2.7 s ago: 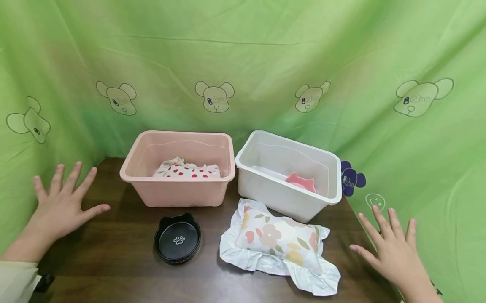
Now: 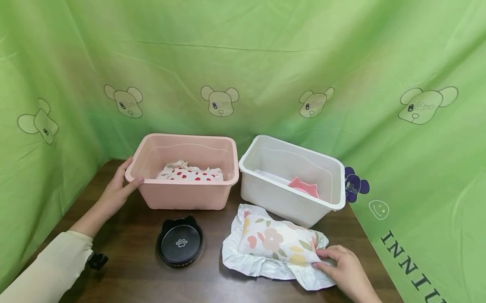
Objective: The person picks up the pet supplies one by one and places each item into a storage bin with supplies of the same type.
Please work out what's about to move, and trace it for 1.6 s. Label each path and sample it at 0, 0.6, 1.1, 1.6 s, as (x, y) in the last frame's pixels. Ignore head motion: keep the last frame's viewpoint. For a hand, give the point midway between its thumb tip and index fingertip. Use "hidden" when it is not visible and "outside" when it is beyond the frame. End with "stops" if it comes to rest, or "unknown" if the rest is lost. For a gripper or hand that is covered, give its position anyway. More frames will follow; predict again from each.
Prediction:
floral pillow with white ruffle: (278, 243) (274, 241) (274, 236) (272, 225)
right hand: (326, 260) (324, 257) (326, 252) (333, 239)

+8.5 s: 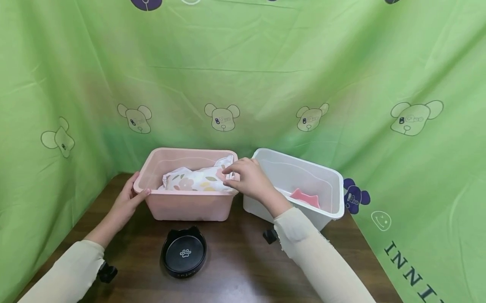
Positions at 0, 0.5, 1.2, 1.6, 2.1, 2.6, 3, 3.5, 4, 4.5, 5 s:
right hand: (236, 178) (237, 186) (229, 201) (224, 208) (219, 218) (214, 221) (210, 223) (207, 225) stops

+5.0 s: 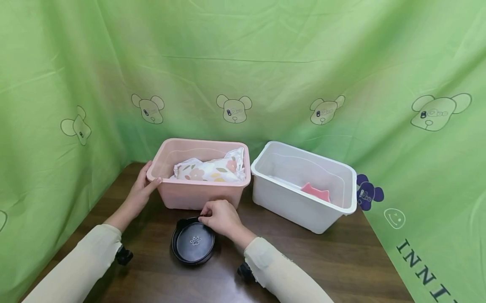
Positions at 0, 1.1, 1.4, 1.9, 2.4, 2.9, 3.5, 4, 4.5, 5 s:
black pet bowl with paw print: (194, 241) (217, 234) (227, 227) (239, 219) (253, 200) (268, 177) (281, 161) (285, 155) (283, 160) (283, 164)
right hand: (213, 217) (228, 211) (237, 205) (250, 197) (265, 179) (283, 154) (297, 139) (301, 135) (299, 142) (297, 148)

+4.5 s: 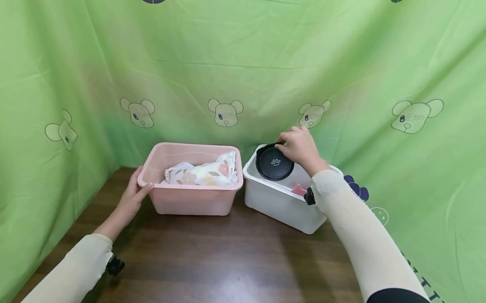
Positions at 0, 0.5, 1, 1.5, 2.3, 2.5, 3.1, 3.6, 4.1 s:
black pet bowl with paw print: (275, 162) (274, 167) (276, 165) (276, 170) (273, 176) (273, 178) (274, 180) stops
right hand: (289, 145) (288, 150) (288, 150) (290, 154) (286, 163) (286, 166) (286, 169) stops

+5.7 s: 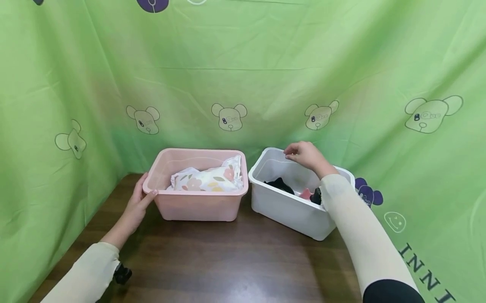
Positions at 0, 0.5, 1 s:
right hand: (298, 155) (304, 143) (308, 145)

